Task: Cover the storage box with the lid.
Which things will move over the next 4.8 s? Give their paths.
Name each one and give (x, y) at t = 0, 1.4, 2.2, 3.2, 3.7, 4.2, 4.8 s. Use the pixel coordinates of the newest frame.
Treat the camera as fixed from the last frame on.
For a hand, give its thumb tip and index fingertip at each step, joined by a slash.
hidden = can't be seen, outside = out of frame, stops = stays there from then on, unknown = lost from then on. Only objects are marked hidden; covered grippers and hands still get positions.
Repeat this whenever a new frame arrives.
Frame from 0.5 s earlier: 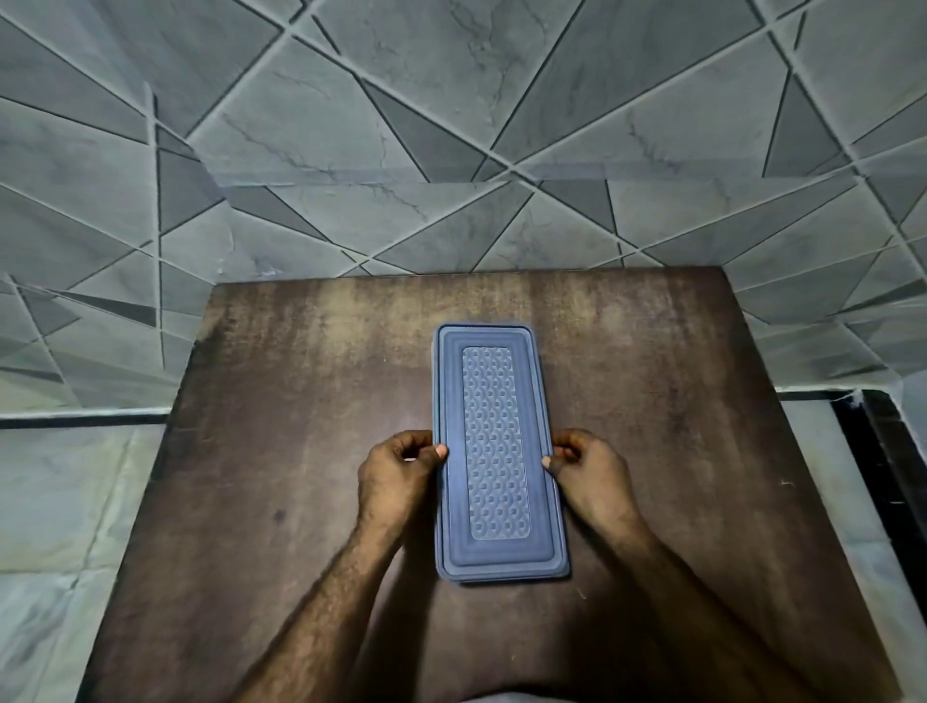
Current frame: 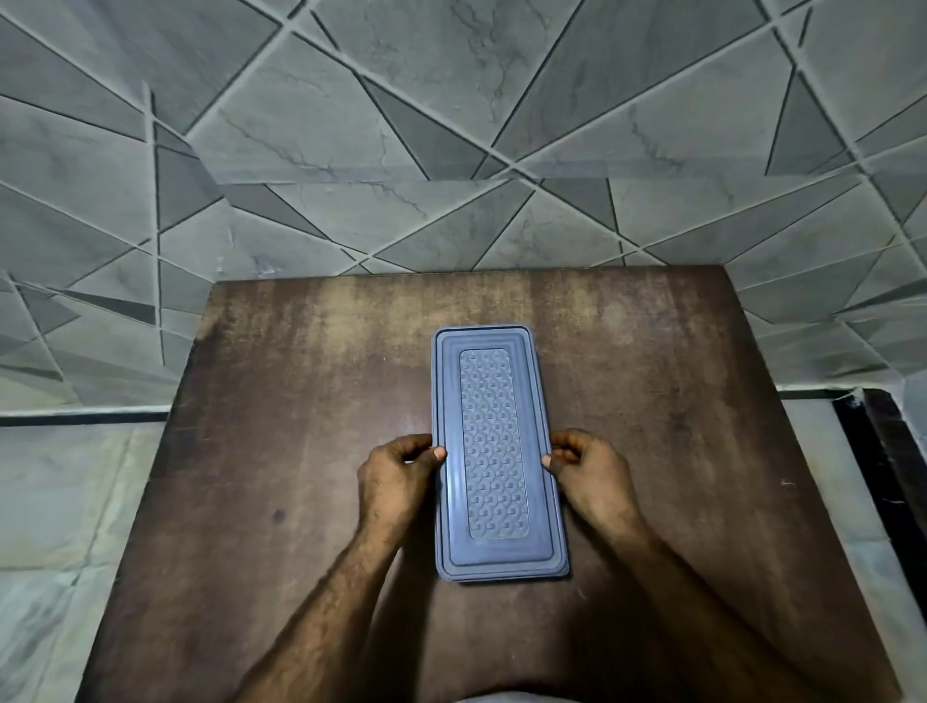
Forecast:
left hand: (443, 448)/(437, 436) (443, 329)/(443, 326) (463, 325)/(461, 327) (454, 338)/(449, 341) (446, 376)/(446, 380) (447, 405)/(443, 406) (446, 408)/(440, 414)
right hand: (543, 456)/(548, 434) (523, 319)/(536, 324) (513, 316)/(524, 331) (521, 335)/(525, 342) (529, 366)/(534, 372) (534, 401)/(538, 403) (534, 400)/(538, 410)

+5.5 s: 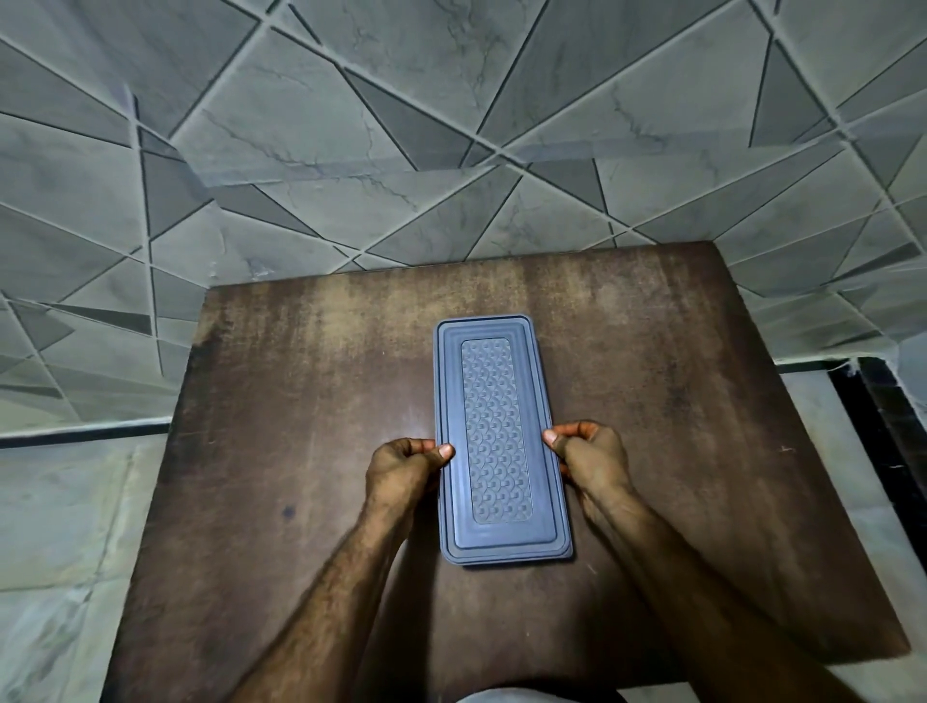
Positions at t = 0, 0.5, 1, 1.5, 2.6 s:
blue-grey rectangular plastic lid: (497, 428) (497, 432) (499, 436) (500, 437) (504, 458)
left hand: (452, 449)/(442, 455) (452, 523)/(444, 515) (461, 541)/(443, 526) (486, 575)/(447, 551) (473, 504)/(422, 464)
right hand: (541, 432)/(544, 432) (552, 502)/(557, 499) (551, 522)/(559, 510) (538, 551)/(561, 540) (555, 508)/(571, 502)

